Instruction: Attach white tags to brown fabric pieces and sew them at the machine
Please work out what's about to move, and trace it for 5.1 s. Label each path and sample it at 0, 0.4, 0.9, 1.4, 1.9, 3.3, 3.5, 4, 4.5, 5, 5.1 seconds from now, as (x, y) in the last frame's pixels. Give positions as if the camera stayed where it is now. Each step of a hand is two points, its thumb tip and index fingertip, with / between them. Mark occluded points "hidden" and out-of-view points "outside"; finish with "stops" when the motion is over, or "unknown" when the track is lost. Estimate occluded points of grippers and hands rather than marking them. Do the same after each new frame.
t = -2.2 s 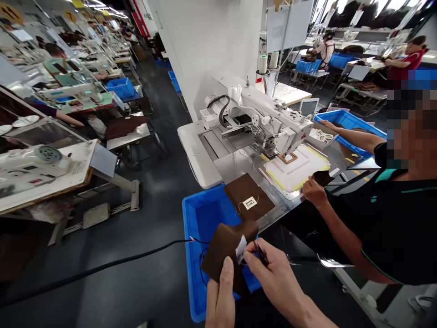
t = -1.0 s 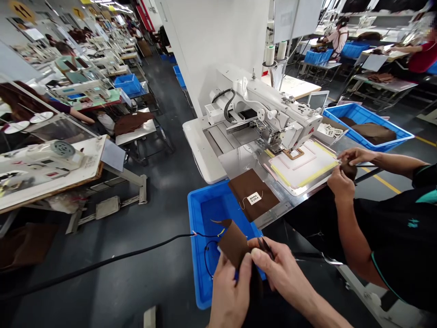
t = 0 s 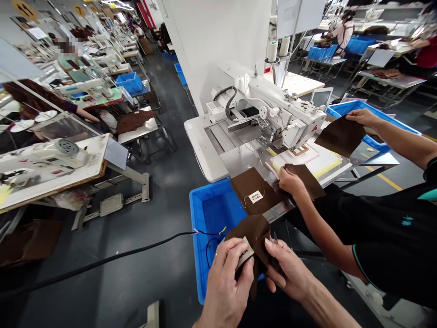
brown fabric piece with white tag: (251, 242) (246, 268) (240, 263) (243, 267) (241, 266) (242, 246) (243, 253) (240, 243) (243, 242) (244, 250) (243, 250)
small thread snips: (272, 241) (270, 240) (260, 247) (251, 254) (264, 243) (257, 246) (265, 237) (255, 244) (257, 240) (274, 243) (272, 245)
left hand: (246, 262)/(250, 249) (245, 257)/(253, 245) (243, 251)/(245, 251) (250, 255)/(245, 268) (244, 251)/(244, 263) (242, 253)/(236, 270) (242, 250)/(233, 268) (244, 251)/(241, 267) (243, 252)/(239, 268) (237, 241)/(241, 239) (236, 241)/(240, 238)
right hand: (265, 242)/(262, 262) (263, 244)/(261, 262) (265, 250)/(258, 250) (262, 258)/(257, 263) (254, 255)/(253, 261) (251, 248)/(257, 259) (253, 242)/(261, 258) (255, 251)/(258, 258) (255, 257)/(249, 260) (262, 243)/(257, 248) (262, 245)/(258, 250)

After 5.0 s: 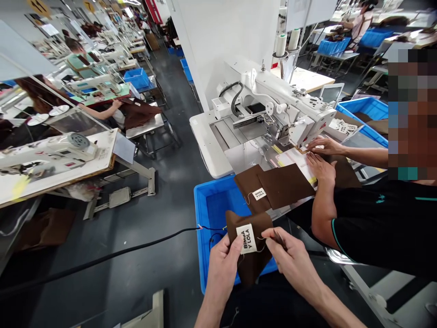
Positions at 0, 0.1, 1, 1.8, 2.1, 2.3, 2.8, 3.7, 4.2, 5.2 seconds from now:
brown fabric piece with white tag: (249, 244) (248, 244) (246, 232) (234, 238) (240, 236) (245, 227) (253, 218) (247, 224) stops
small thread snips: (279, 239) (278, 240) (267, 238) (261, 233) (262, 230) (260, 232) (263, 233) (257, 248) (254, 245) (262, 243)
left hand: (242, 236)/(246, 234) (241, 236)/(245, 233) (243, 235)/(240, 251) (229, 229)/(235, 232) (236, 230)/(236, 231) (243, 233)/(237, 241) (251, 235)/(249, 249) (246, 235)/(250, 247) (248, 239)/(251, 250) (250, 240)/(253, 251)
right hand: (267, 239)/(262, 243) (267, 240)/(263, 245) (259, 245)/(263, 264) (248, 233)/(249, 250) (249, 233)/(254, 248) (248, 232)/(256, 245) (255, 234)/(258, 245) (262, 245)/(266, 277) (256, 241)/(263, 271) (258, 240)/(257, 239)

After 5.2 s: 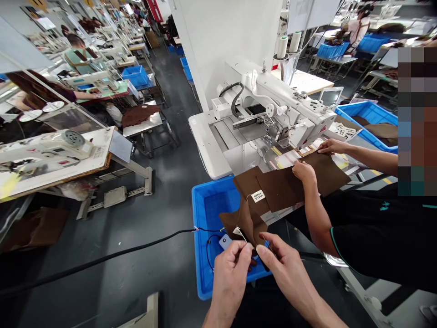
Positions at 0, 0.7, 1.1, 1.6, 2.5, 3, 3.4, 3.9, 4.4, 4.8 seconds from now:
brown fabric piece with white tag: (244, 228) (247, 232) (247, 237) (247, 233) (258, 239) (256, 238) (255, 248) (251, 227) stops
small thread snips: (263, 248) (266, 250) (263, 260) (262, 258) (261, 259) (260, 259) (276, 246) (274, 243) stops
left hand: (251, 245)/(254, 257) (251, 249)/(255, 262) (252, 250)/(254, 267) (253, 250)/(255, 266) (253, 255)/(252, 263) (254, 254)/(252, 263) (250, 247)/(247, 262) (260, 247)/(256, 265) (259, 242)/(253, 262) (258, 243)/(253, 260)
right hand: (259, 245)/(258, 243) (268, 244)/(264, 254) (266, 253)/(269, 283) (268, 251)/(272, 282) (265, 252)/(266, 273) (263, 253)/(270, 277) (274, 247)/(272, 230) (267, 241)/(271, 256) (267, 242)/(270, 258) (262, 242)/(266, 256)

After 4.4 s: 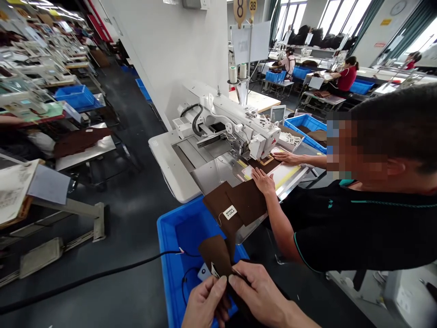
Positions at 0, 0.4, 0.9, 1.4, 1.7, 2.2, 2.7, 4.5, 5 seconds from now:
brown fabric piece with white tag: (218, 258) (217, 259) (218, 264) (218, 263) (222, 260) (223, 266) (219, 269) (218, 261) (222, 261)
small thread snips: (238, 274) (238, 271) (240, 267) (240, 257) (240, 263) (245, 265) (239, 264) (241, 272) (240, 275)
left hand: (226, 276)/(225, 301) (224, 278)/(224, 299) (224, 278)/(221, 303) (217, 283)/(217, 312) (220, 277)/(219, 295) (215, 278)/(218, 296) (210, 282)/(216, 297) (226, 279)/(225, 300) (224, 279)/(224, 299)
right hand: (233, 274)/(239, 291) (227, 276)/(234, 291) (228, 268)/(236, 286) (233, 261)/(236, 276) (230, 267)/(237, 282) (232, 268)/(236, 282) (249, 264)/(244, 261) (230, 276)/(231, 286) (232, 278)/(234, 291)

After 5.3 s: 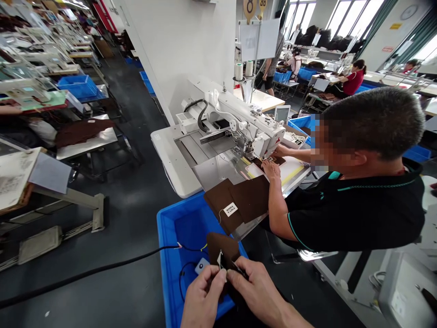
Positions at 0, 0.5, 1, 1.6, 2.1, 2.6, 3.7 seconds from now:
brown fabric piece with white tag: (224, 254) (219, 263) (217, 262) (214, 262) (215, 261) (215, 261) (211, 257)
small thread snips: (239, 269) (237, 262) (244, 266) (227, 279) (226, 279) (226, 279) (229, 266)
left hand: (224, 269)/(224, 285) (215, 278)/(219, 295) (219, 281)/(221, 296) (218, 280)/(221, 294) (219, 279)/(224, 292) (219, 278)/(225, 290) (222, 280)/(217, 296)
right hand: (231, 270)/(234, 283) (229, 266)/(235, 284) (243, 271)/(237, 271) (231, 276)/(238, 304) (230, 274)/(236, 300) (229, 273)/(238, 298) (224, 267)/(233, 282)

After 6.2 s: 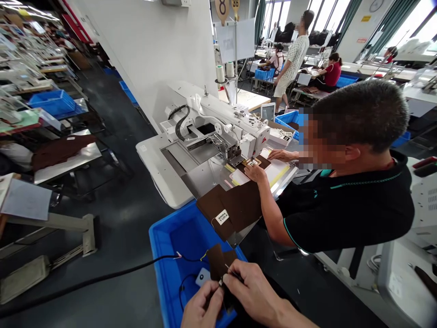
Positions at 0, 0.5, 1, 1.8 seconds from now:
brown fabric piece with white tag: (222, 265) (221, 262) (217, 261) (213, 267)
small thread snips: (231, 272) (239, 258) (235, 270) (235, 276)
right hand: (229, 274)/(235, 286) (231, 259)/(239, 275) (223, 272)/(228, 281) (236, 275)/(229, 283)

